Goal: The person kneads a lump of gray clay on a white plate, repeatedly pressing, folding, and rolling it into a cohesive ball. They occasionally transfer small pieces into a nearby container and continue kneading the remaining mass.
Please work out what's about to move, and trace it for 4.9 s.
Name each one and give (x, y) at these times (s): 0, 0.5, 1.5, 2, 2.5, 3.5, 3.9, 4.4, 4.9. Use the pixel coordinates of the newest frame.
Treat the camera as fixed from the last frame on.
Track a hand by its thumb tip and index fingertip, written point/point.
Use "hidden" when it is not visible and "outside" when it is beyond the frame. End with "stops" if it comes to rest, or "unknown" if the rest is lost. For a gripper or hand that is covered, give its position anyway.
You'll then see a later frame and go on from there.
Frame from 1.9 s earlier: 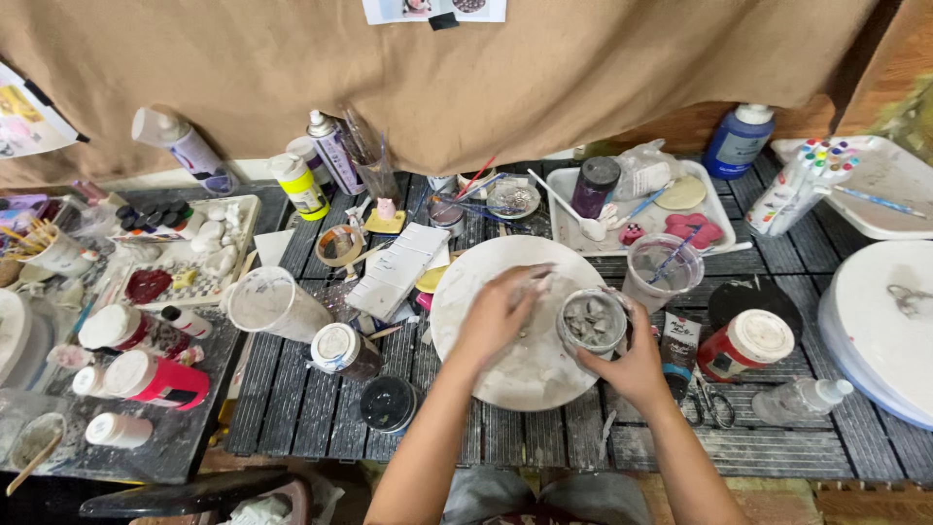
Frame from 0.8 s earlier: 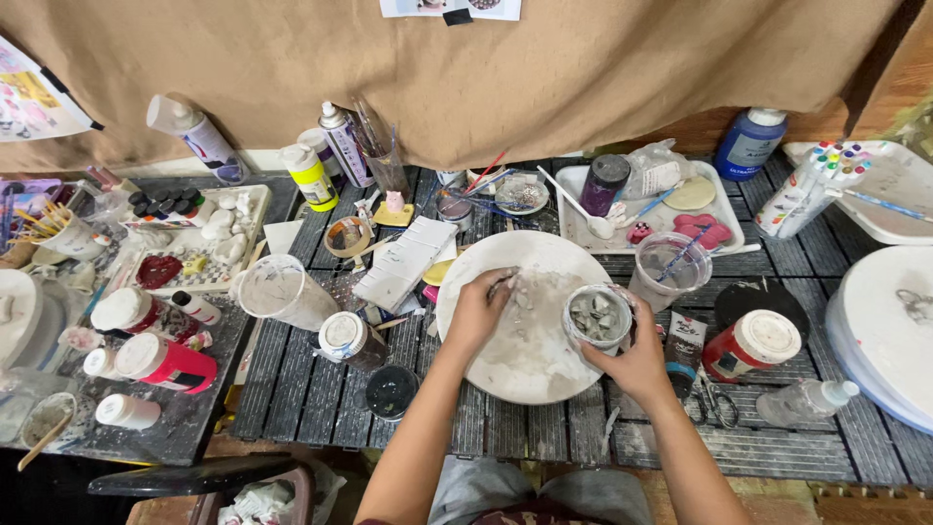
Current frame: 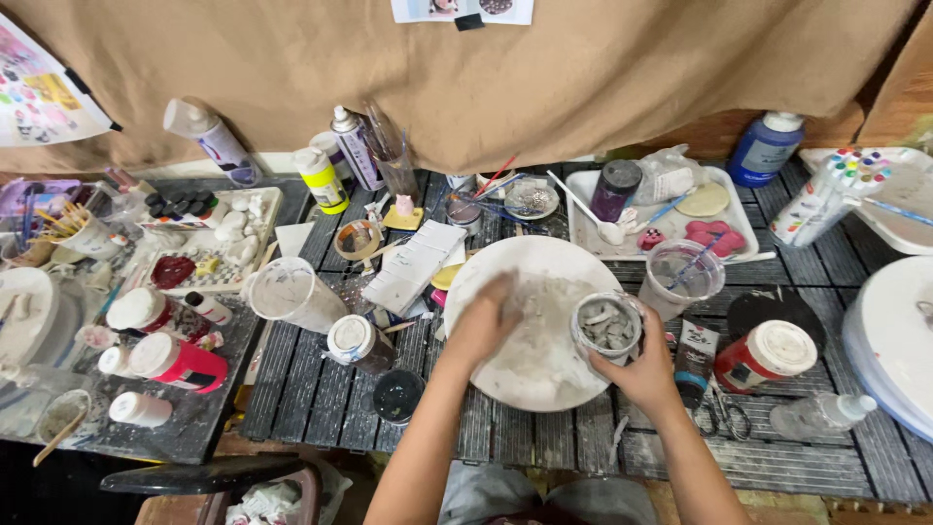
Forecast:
left hand: (522, 313)/(515, 269) (536, 322)/(541, 292) (537, 333)/(544, 292) (509, 301)/(508, 276) (486, 294)/(509, 276) (472, 295)/(490, 275) (457, 297)/(476, 275) (446, 310)/(468, 284) (437, 365)/(448, 340)
right hand: (589, 353)/(627, 297) (585, 353)/(623, 298) (587, 351)/(623, 295) (524, 342)/(537, 305) (527, 302)/(531, 287) (516, 300)/(513, 291) (526, 304)/(512, 290) (508, 308)/(496, 292) (457, 355)/(448, 340)

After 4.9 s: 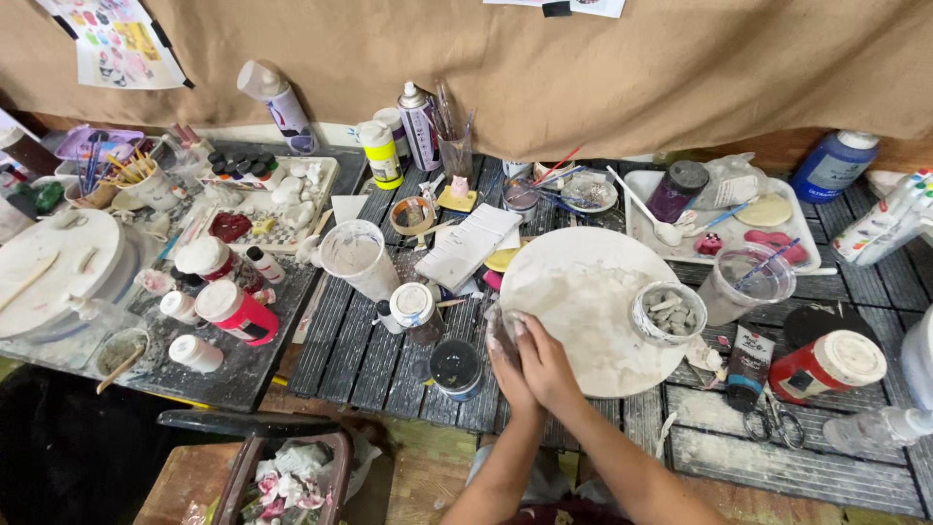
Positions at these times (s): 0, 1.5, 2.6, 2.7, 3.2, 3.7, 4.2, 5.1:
small clear jar of clay scraps: (668, 314) (654, 302) (656, 222) stops
clear plastic bag with label: (730, 179) (730, 179) (730, 179) (730, 179) (730, 179) (725, 176) (763, 138) (781, 203)
left hand: (493, 341)/(504, 319) (587, 280)/(588, 259) (594, 281)/(592, 254) (599, 276)/(597, 250) (612, 275)/(612, 248) (615, 276)/(613, 251) (646, 255)/(646, 238) (668, 216)/(659, 197)
right hand: (520, 331)/(510, 316) (641, 334)/(665, 266) (692, 171)/(683, 149) (735, 154)/(731, 131) (725, 186)/(714, 160) (733, 182)/(721, 169) (787, 107)/(796, 98) (733, 197)/(718, 160)

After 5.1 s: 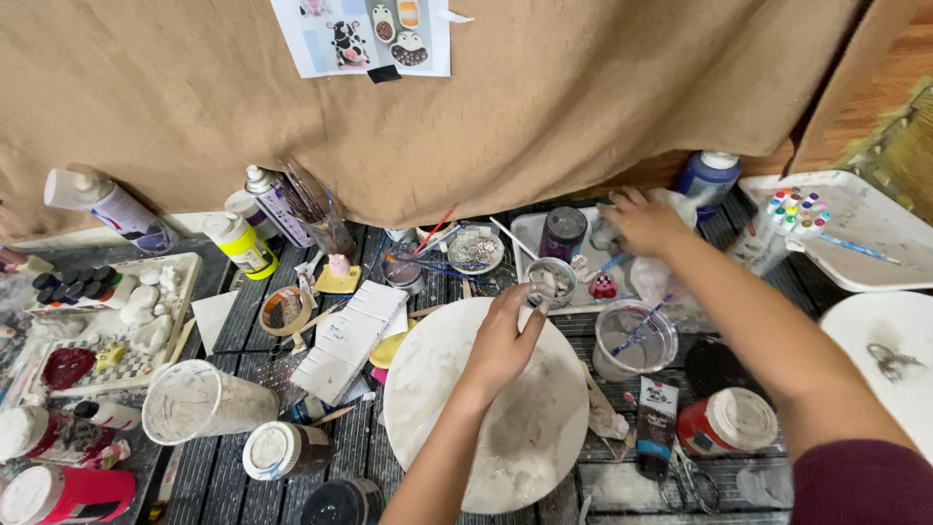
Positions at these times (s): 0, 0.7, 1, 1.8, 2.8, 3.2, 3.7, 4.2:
large gray clay lump: (606, 233) (625, 226) (633, 190) (513, 377) (520, 406) (509, 422) (508, 413) (517, 418)
left hand: (541, 309)/(533, 285) (505, 322)/(500, 296) (518, 312)/(499, 276) (459, 348)/(493, 330) (519, 412)/(502, 386) (511, 480)/(513, 403) (514, 456)/(518, 419) (509, 446)/(512, 400)
right hand: (625, 243)/(604, 208) (638, 233)/(630, 204) (653, 197)/(645, 172) (546, 383)/(556, 329) (540, 374)/(537, 370) (508, 412)/(509, 376) (503, 398)/(507, 380) (569, 339)/(554, 349)

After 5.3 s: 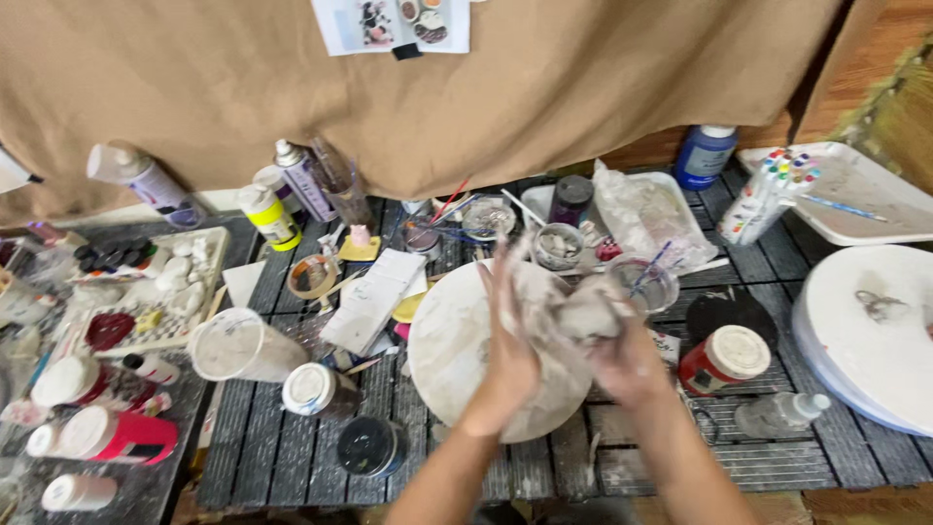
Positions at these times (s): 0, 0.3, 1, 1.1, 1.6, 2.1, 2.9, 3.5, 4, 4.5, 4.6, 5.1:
clear plastic bag with label: (646, 216) (646, 216) (651, 206) (655, 203) (679, 196) (635, 223) stops
large gray clay lump: (593, 311) (820, 213) (656, 214) (655, 212) (633, 234) stops
small gray clay ball: hidden hidden hidden hidden (539, 340) (519, 324) (498, 348) (501, 338) (495, 362) (506, 367) (514, 366) (529, 358)
left hand: (525, 307)/(521, 247) (616, 227)/(621, 204) (624, 213)/(617, 202) (626, 213)/(621, 202) (630, 198)/(622, 170) (541, 331)/(514, 305) (488, 345)/(453, 315) (467, 329)/(485, 295) (500, 343)/(489, 303) (480, 328)/(496, 349) (487, 329)/(507, 348) (450, 348)/(435, 312)
right hand: (612, 276)/(586, 268) (800, 233)/(814, 184) (649, 220)/(672, 197) (653, 220)/(676, 193) (679, 209)/(683, 183) (622, 316)/(610, 277) (498, 338)/(495, 334) (493, 341)/(513, 300) (470, 359)/(486, 289) (529, 318)/(511, 286) (531, 323)/(502, 292) (532, 318)/(526, 344)

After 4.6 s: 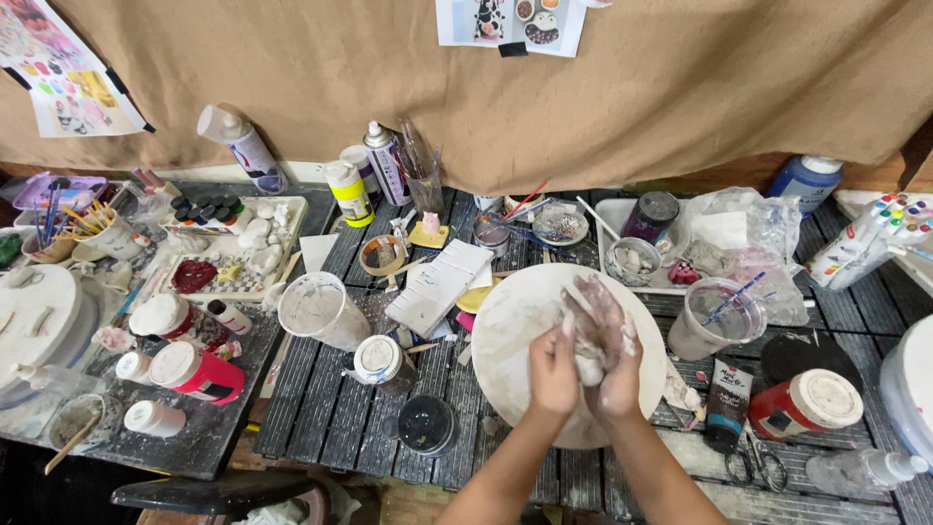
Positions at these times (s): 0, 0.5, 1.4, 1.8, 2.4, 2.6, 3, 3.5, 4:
left hand: (569, 323)/(584, 345) (545, 333)/(526, 297) (563, 335)/(576, 330) (582, 361)/(545, 323) (573, 339)/(572, 322) (557, 350)/(574, 300) (519, 354)/(528, 306) (579, 331)/(580, 298) (572, 334)/(578, 328)
right hand: (628, 322)/(595, 288) (617, 320)/(608, 344) (626, 331)/(602, 296) (608, 343)/(598, 344) (590, 392)/(594, 312) (614, 357)/(619, 305) (616, 342)/(598, 349) (595, 368)/(588, 319) (646, 361)/(670, 314)

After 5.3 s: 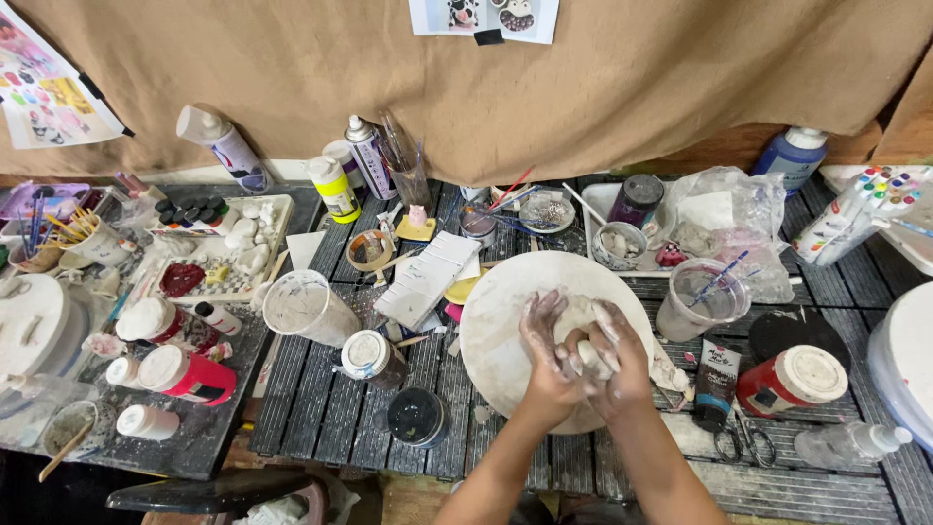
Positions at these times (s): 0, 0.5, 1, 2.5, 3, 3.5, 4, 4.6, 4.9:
small gray clay ball: (589, 357) (576, 333) (569, 340) (582, 352) (596, 350) (568, 357) (538, 353) (559, 358) (544, 368)
left hand: (593, 350)/(535, 294) (607, 340)/(584, 296) (556, 306)/(569, 298) (552, 324)/(578, 297) (547, 332)/(547, 301) (545, 321)/(577, 300) (545, 299)/(575, 272) (539, 313)/(580, 286) (542, 314)/(585, 288)
right hand: (612, 319)/(593, 305) (619, 336)/(601, 289) (638, 334)/(628, 282) (614, 329)/(612, 284) (614, 313)/(600, 342) (569, 338)/(567, 289) (544, 367)/(545, 304) (540, 354)/(533, 304) (525, 394)/(531, 306)

